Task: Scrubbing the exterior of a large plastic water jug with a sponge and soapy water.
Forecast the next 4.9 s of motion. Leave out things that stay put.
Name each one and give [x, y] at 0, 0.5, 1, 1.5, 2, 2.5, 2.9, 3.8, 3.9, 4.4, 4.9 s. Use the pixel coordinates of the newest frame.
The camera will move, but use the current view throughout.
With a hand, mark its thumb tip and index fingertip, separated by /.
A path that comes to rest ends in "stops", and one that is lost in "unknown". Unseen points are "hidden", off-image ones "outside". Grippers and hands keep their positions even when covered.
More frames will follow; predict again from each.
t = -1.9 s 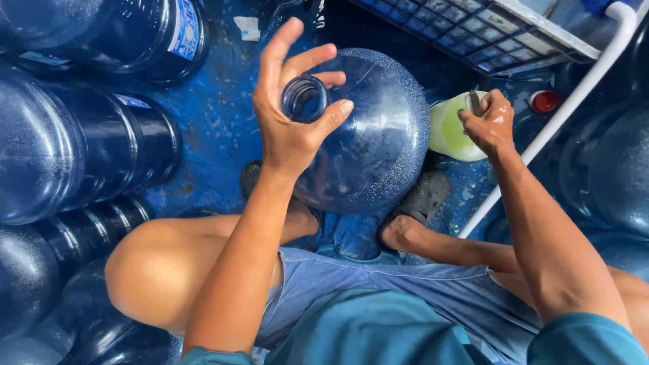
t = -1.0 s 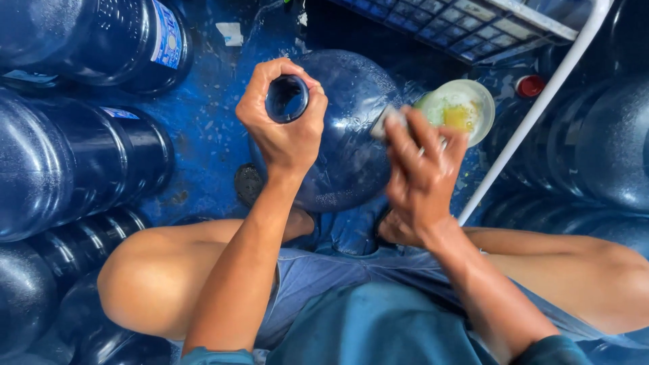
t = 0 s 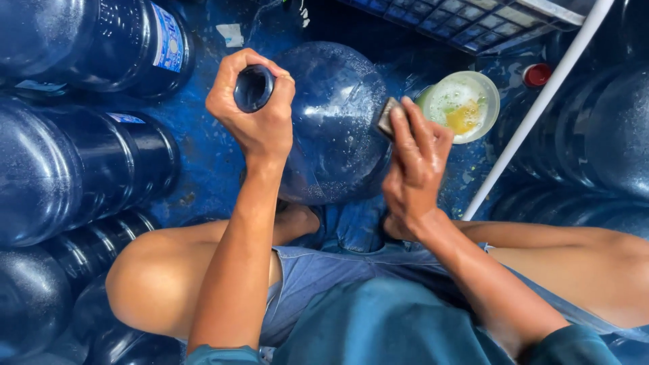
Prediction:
large blue plastic water jug: [322, 124] [321, 120] [316, 119] [316, 132] [323, 142] [323, 147] [317, 148] [330, 157] [329, 157] [314, 141] [308, 135]
small gray-brown scrubbing sponge: [390, 119] [323, 165] [335, 183] [378, 150] [363, 129] [345, 162] [362, 114] [347, 83] [334, 103] [383, 120] [343, 181]
left hand: [280, 77]/[272, 68] [265, 67]/[255, 62] [248, 71]/[233, 62] [262, 85]/[248, 76] [306, 111]/[291, 96] [316, 122]/[302, 106] [320, 123]/[307, 109] [345, 147]/[327, 132] [346, 145]/[330, 130] [299, 105]/[265, 80] [279, 80]/[250, 69]
right hand: [398, 143]/[390, 109] [319, 176]/[313, 168] [341, 202]/[324, 187] [383, 162]/[376, 144] [375, 171]/[356, 127] [380, 199]/[341, 159] [385, 145]/[358, 110] [371, 97]/[340, 71] [347, 121]/[310, 105] [393, 156]/[377, 123] [359, 204]/[329, 187]

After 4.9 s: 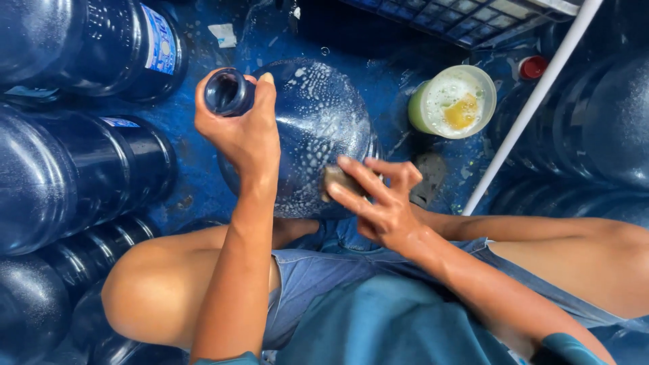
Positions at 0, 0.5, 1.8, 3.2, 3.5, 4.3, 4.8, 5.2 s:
large blue plastic water jug: [302, 138] [298, 135] [312, 137] [315, 136] [311, 131] [322, 136] stops
small gray-brown scrubbing sponge: [340, 182] [354, 178] [355, 107] [344, 191] [329, 190] [327, 177] [337, 144] [353, 112]
left hand: [271, 83]/[241, 73] [248, 79]/[226, 71] [281, 93]/[270, 84] [251, 92]/[234, 80] [247, 88]/[232, 77] [296, 118]/[283, 97] [307, 122]/[297, 103] [306, 122]/[298, 103]
right hand: [356, 205]/[325, 189] [354, 193]/[350, 181] [362, 145]/[345, 101] [334, 192]/[332, 195] [329, 199]/[317, 198] [347, 193]/[321, 181] [380, 190]/[332, 146] [383, 145]/[345, 107]

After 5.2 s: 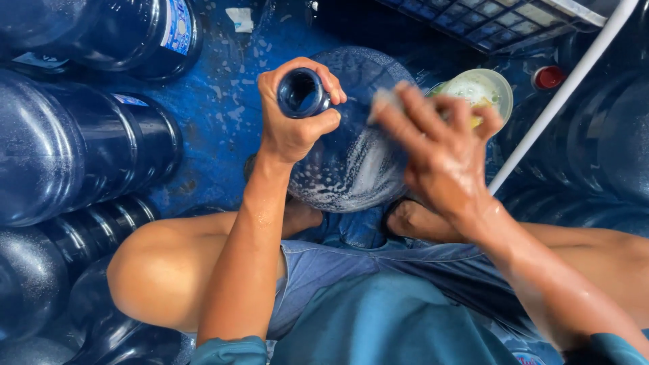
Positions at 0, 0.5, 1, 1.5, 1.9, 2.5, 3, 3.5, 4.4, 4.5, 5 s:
large blue plastic water jug: [347, 130] [349, 130] [349, 138] [351, 142] [352, 143] [348, 135] [355, 143] [344, 130] [342, 128] stops
small gray-brown scrubbing sponge: [383, 106] [372, 126] [391, 67] [348, 74] [356, 57] [387, 88] [384, 60] [365, 156] [362, 119] [364, 128] [403, 106]
left hand: [334, 113]/[330, 91] [336, 117]/[331, 96] [342, 133]/[336, 116] [355, 140]/[350, 125] [357, 140]/[356, 127] [349, 122]/[342, 109] [354, 139]/[348, 122] [322, 108]/[315, 82] [335, 105]/[322, 69] [334, 107]/[321, 72] [326, 75]/[303, 62]
right hand: [410, 143]/[377, 100] [405, 193]/[362, 132] [417, 111]/[381, 66] [371, 101]/[334, 83] [392, 78]/[353, 62] [401, 128]/[386, 77] [414, 96]/[380, 51] [385, 199]/[356, 157] [380, 161]/[350, 127] [387, 167]/[355, 137] [413, 137]/[399, 108]

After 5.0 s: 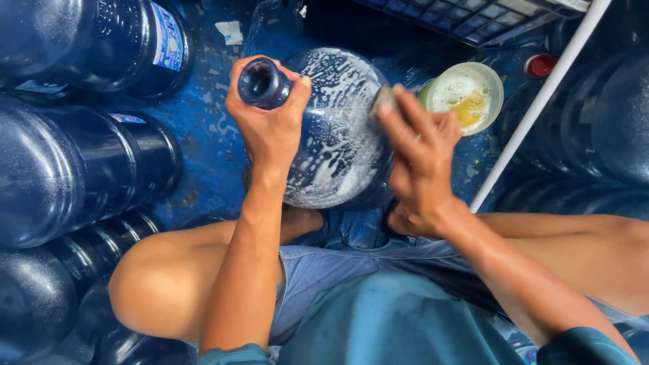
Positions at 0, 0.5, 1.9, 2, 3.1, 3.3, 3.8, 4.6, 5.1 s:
small gray-brown scrubbing sponge: [383, 104] [335, 175] [342, 185] [383, 130] [347, 181] [370, 108] [325, 138] [340, 119] [350, 177]
left hand: [304, 81]/[279, 70] [276, 76]/[258, 65] [249, 74]/[233, 65] [251, 75]/[238, 63] [259, 95]/[244, 71] [279, 98]/[264, 74] [288, 99]/[272, 74] [297, 104]/[284, 80] [275, 105]/[260, 79]
right hand: [397, 134]/[378, 107] [342, 208]/[327, 184] [332, 181]/[331, 192] [376, 154]/[374, 134] [359, 196]/[335, 187] [371, 141]/[356, 111] [343, 171]/[312, 142] [358, 161]/[328, 126] [355, 201]/[342, 180]

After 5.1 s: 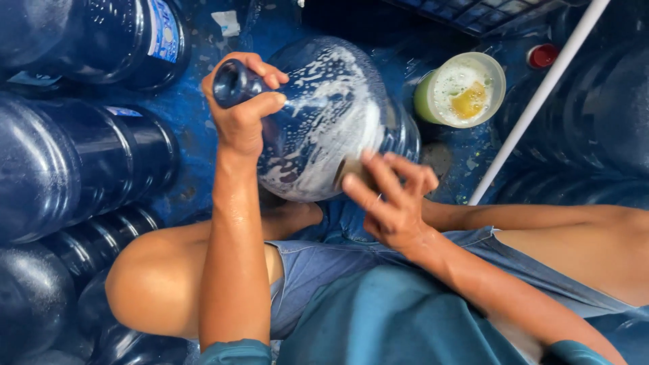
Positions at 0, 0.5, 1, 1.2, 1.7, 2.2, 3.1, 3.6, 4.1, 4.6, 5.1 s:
small gray-brown scrubbing sponge: [352, 172] [382, 156] [393, 107] [336, 190] [329, 184] [350, 155] [374, 144] [380, 140] [377, 150] [381, 136] [368, 140]
left hand: [277, 99]/[263, 73] [272, 106]/[260, 80] [271, 90]/[259, 68] [253, 83]/[239, 63] [253, 80]/[238, 66] [247, 83]/[235, 72] [255, 88]/[239, 65] [261, 59]/[228, 54] [264, 74]/[247, 61] [269, 79]/[249, 61] [276, 83]/[258, 65]
right hand: [357, 197]/[344, 176] [380, 180]/[377, 157] [388, 139]/[387, 108] [341, 199]/[322, 197] [339, 188]/[326, 191] [356, 168]/[355, 159] [365, 168]/[385, 133] [372, 163]/[390, 129] [370, 175]/[389, 139] [374, 170]/[380, 143] [384, 168]/[371, 143]

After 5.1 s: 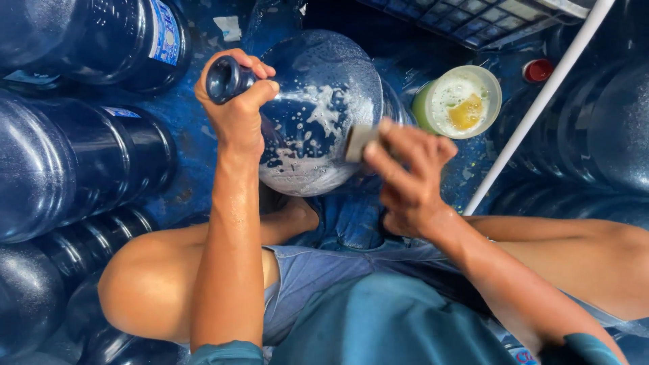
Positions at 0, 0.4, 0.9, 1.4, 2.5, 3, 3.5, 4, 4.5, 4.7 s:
large blue plastic water jug: [324, 115] [322, 115] [324, 116] [326, 115] [325, 123] [316, 115] [314, 113] [315, 124] [326, 139] [324, 141]
small gray-brown scrubbing sponge: [361, 143] [350, 153] [331, 128] [350, 179] [318, 169] [381, 132] [363, 132] [355, 157] [383, 94] [335, 168]
left hand: [270, 86]/[253, 68] [273, 86]/[254, 66] [286, 84]/[271, 67] [273, 86]/[258, 67] [288, 96]/[274, 76] [265, 84]/[249, 64] [258, 82]/[241, 62] [264, 97]/[247, 73] [290, 121]/[281, 94] [298, 127]/[292, 102]
right hand: [376, 171]/[363, 146] [365, 201]/[354, 154] [345, 166]/[334, 131] [357, 199]/[348, 184] [349, 185]/[316, 169] [378, 159]/[381, 139] [363, 153]/[362, 137] [361, 178]/[351, 159] [405, 125]/[382, 91] [389, 200]/[336, 171]

